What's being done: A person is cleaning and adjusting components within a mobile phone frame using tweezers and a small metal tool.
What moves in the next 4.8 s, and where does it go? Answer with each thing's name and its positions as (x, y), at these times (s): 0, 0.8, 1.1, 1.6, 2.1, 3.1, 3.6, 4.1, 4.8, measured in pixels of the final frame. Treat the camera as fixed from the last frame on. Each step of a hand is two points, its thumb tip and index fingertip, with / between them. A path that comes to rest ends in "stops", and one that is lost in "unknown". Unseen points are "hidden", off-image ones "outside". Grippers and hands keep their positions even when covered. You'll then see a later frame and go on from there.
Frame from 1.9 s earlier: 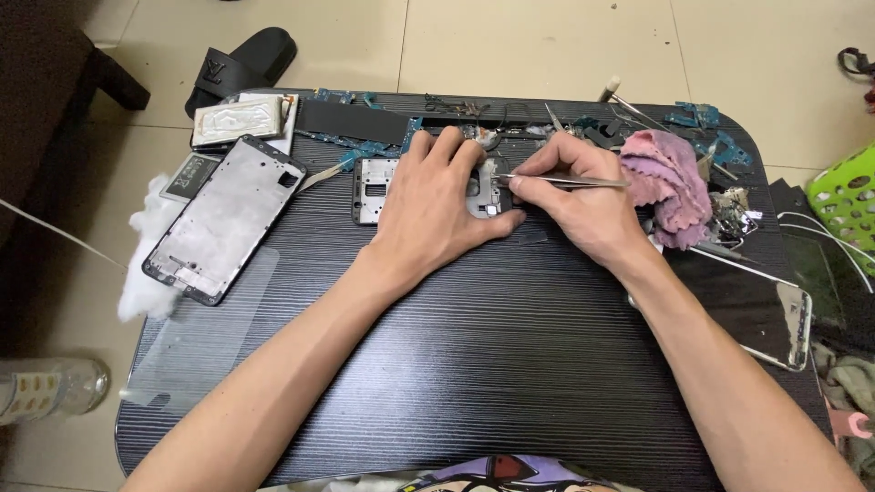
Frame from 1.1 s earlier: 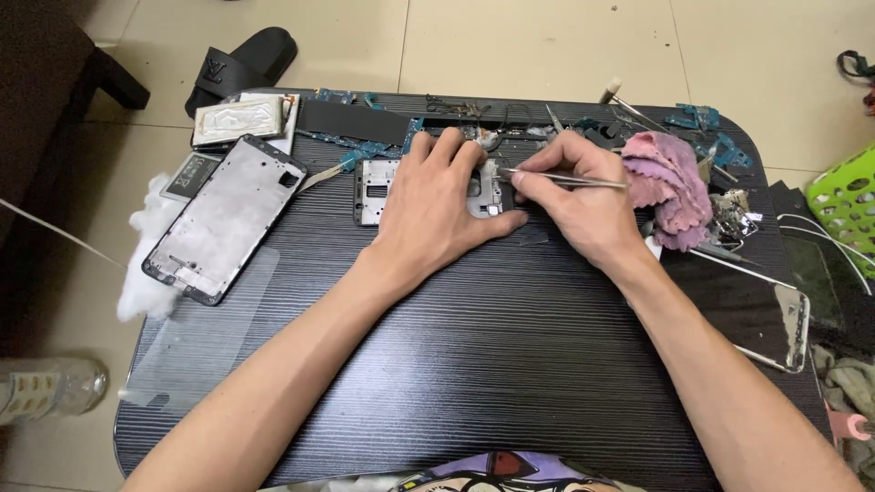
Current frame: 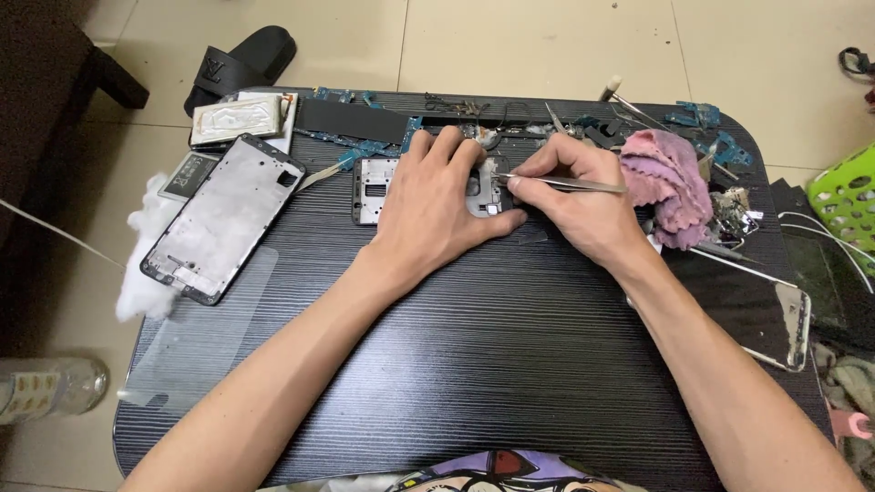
silver phone midframe with cutouts: (427, 190) (427, 191) (427, 190) (432, 202) (433, 198) (434, 197) (434, 197) (440, 167) (496, 135)
metal tweezers: (563, 182) (563, 181) (559, 182) (564, 186) (565, 182) (568, 181) (589, 168) (619, 173) hidden
left hand: (517, 218)/(479, 166) (518, 218)/(479, 163) (518, 217)/(478, 162) (521, 216)/(476, 169) (521, 222)/(477, 166) (522, 219)/(477, 169) (516, 219)/(477, 165) (505, 121)/(464, 160) (453, 120)/(462, 143)
right hand: (516, 183)/(523, 173) (514, 179)/(520, 169) (516, 178)/(520, 169) (520, 179)/(523, 171) (518, 178)/(524, 170) (520, 180)/(530, 173) (544, 149)/(549, 149) (604, 114)/(584, 175) (541, 183)/(509, 140)

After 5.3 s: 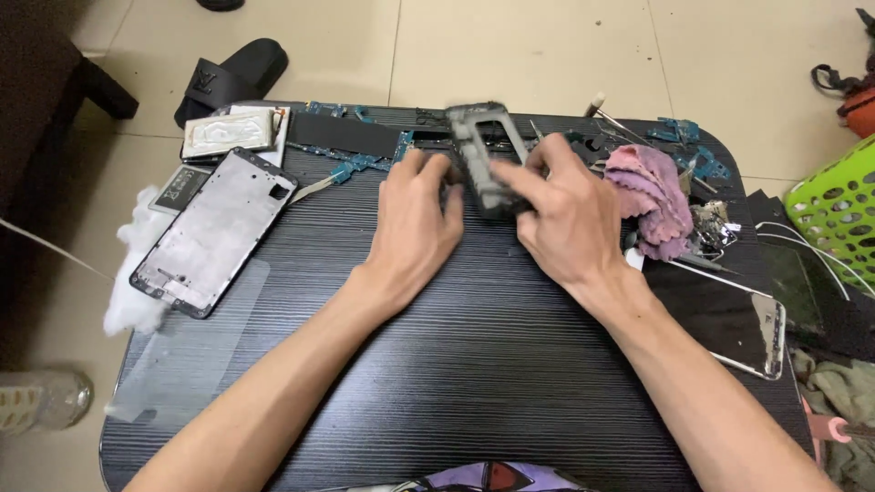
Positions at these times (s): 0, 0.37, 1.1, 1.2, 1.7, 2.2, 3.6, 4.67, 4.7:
silver phone midframe with cutouts: (492, 159) (500, 145) (473, 191) (475, 198) (472, 254) (473, 258) (490, 257) stops
metal tweezers: hidden hidden (578, 209) (613, 187) (571, 171) (563, 178) (551, 182) stops
left hand: (454, 192)/(454, 187) (415, 173)/(433, 159) (443, 153)/(418, 121) (449, 160)/(428, 125) (464, 205)/(462, 160) (490, 210)/(477, 166) (495, 204)/(474, 175) stops
right hand: (531, 193)/(498, 172) (540, 197)/(502, 176) (581, 140)/(582, 173) (608, 128)/(610, 177) (632, 136)/(548, 158) (524, 167)/(522, 167) (511, 181)/(515, 173) stops

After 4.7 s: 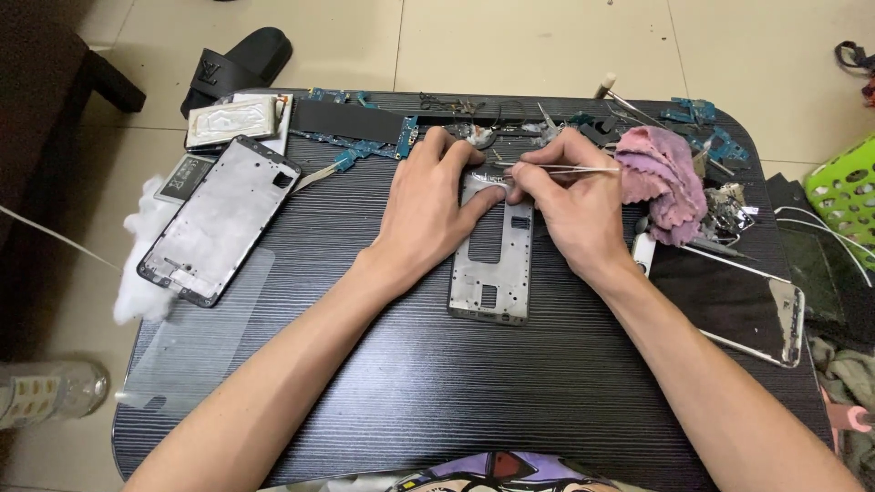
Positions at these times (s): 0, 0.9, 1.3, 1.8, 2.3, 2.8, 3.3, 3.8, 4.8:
silver phone midframe with cutouts: (494, 246) (492, 246) (493, 246) (493, 246) (492, 245) (492, 245) (494, 246) (498, 247) (512, 243)

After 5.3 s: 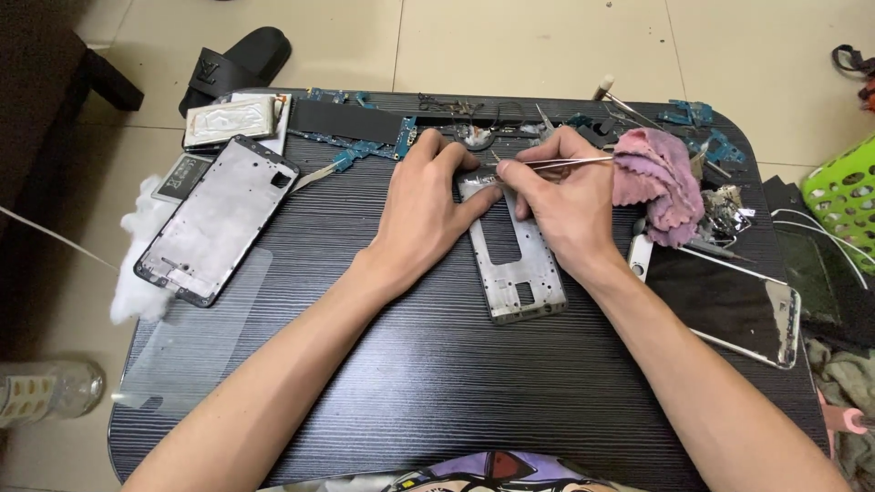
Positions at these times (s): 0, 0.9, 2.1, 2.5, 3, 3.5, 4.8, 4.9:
metal tweezers: (550, 164) (549, 165) (558, 194) (550, 197) (559, 190) (561, 189) (568, 184) (560, 191)
right hand: (500, 167)/(516, 160) (499, 169)/(512, 163) (520, 181)/(529, 178) (512, 183)/(520, 182) (519, 178)/(525, 177) (523, 176)/(531, 178) (529, 173)/(537, 179) (522, 176)/(532, 179)

